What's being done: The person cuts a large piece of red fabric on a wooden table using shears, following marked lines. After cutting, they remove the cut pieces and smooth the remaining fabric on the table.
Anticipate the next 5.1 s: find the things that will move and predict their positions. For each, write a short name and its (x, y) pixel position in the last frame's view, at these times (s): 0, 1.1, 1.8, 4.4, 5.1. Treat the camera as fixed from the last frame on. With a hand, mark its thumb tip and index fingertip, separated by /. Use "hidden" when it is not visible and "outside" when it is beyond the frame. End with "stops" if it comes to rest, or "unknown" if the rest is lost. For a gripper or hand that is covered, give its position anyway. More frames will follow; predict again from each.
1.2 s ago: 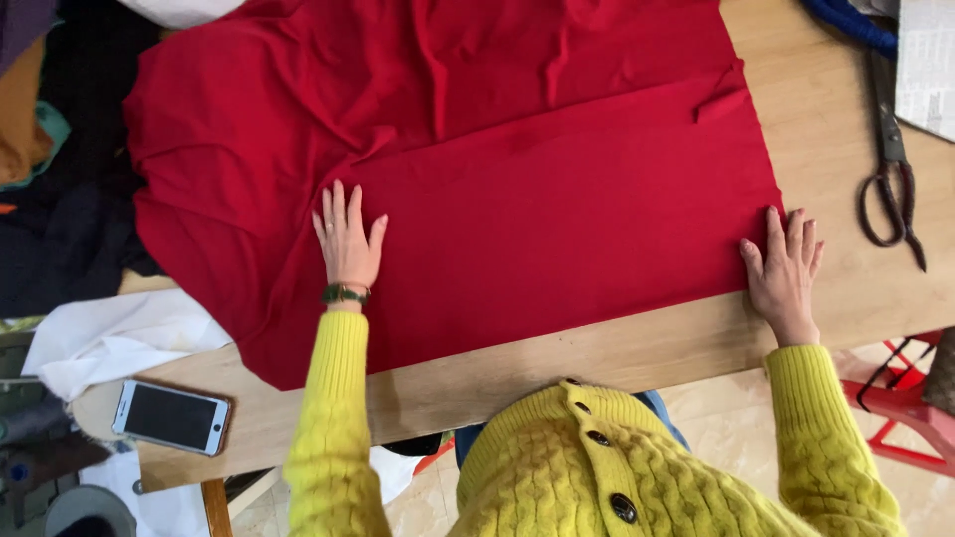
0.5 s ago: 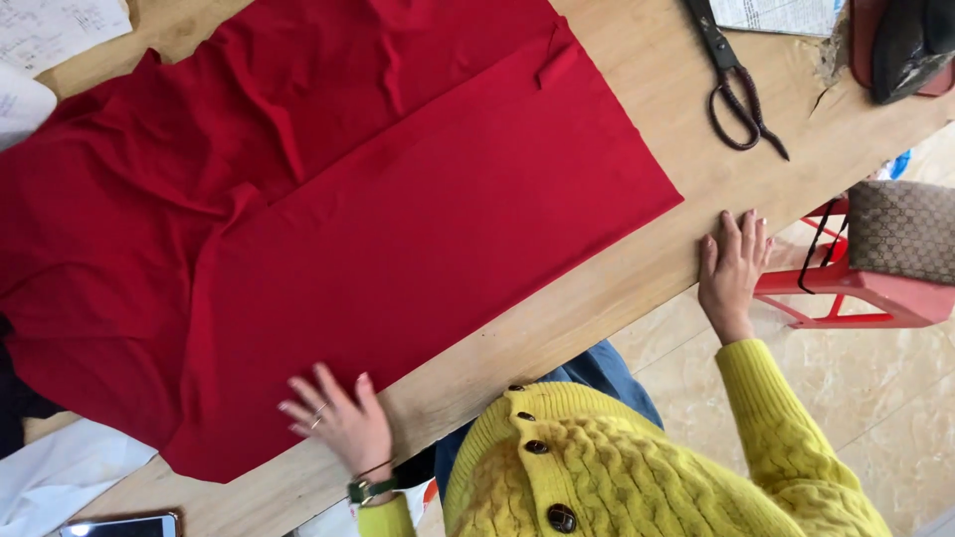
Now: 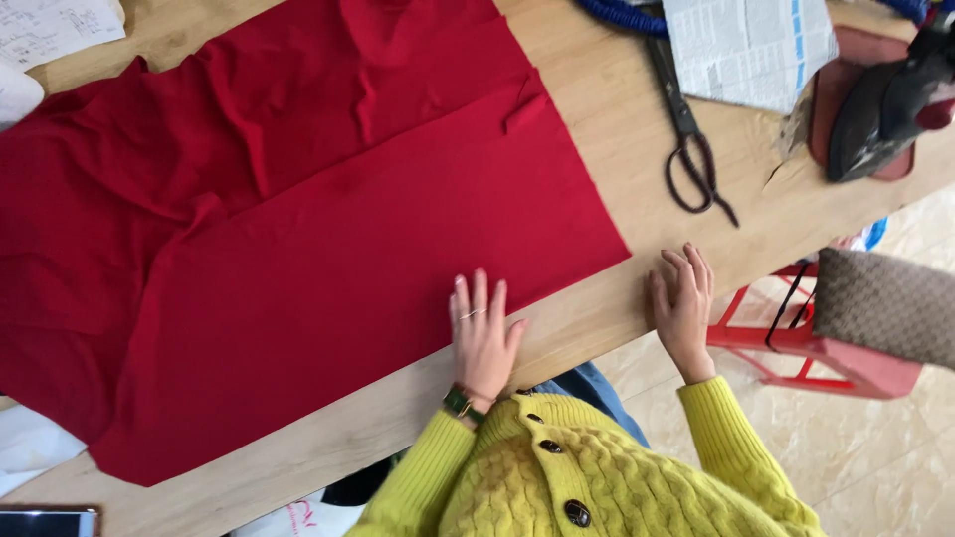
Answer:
left hand: (529, 319)/(502, 281) (616, 215)/(592, 172) (616, 211)/(593, 167) (556, 308)/(511, 285) (546, 315)/(517, 298)
right hand: (655, 275)/(665, 253) (526, 79)/(527, 70) (570, 70)/(566, 34) outside/(781, 13) (658, 121)/(659, 93)

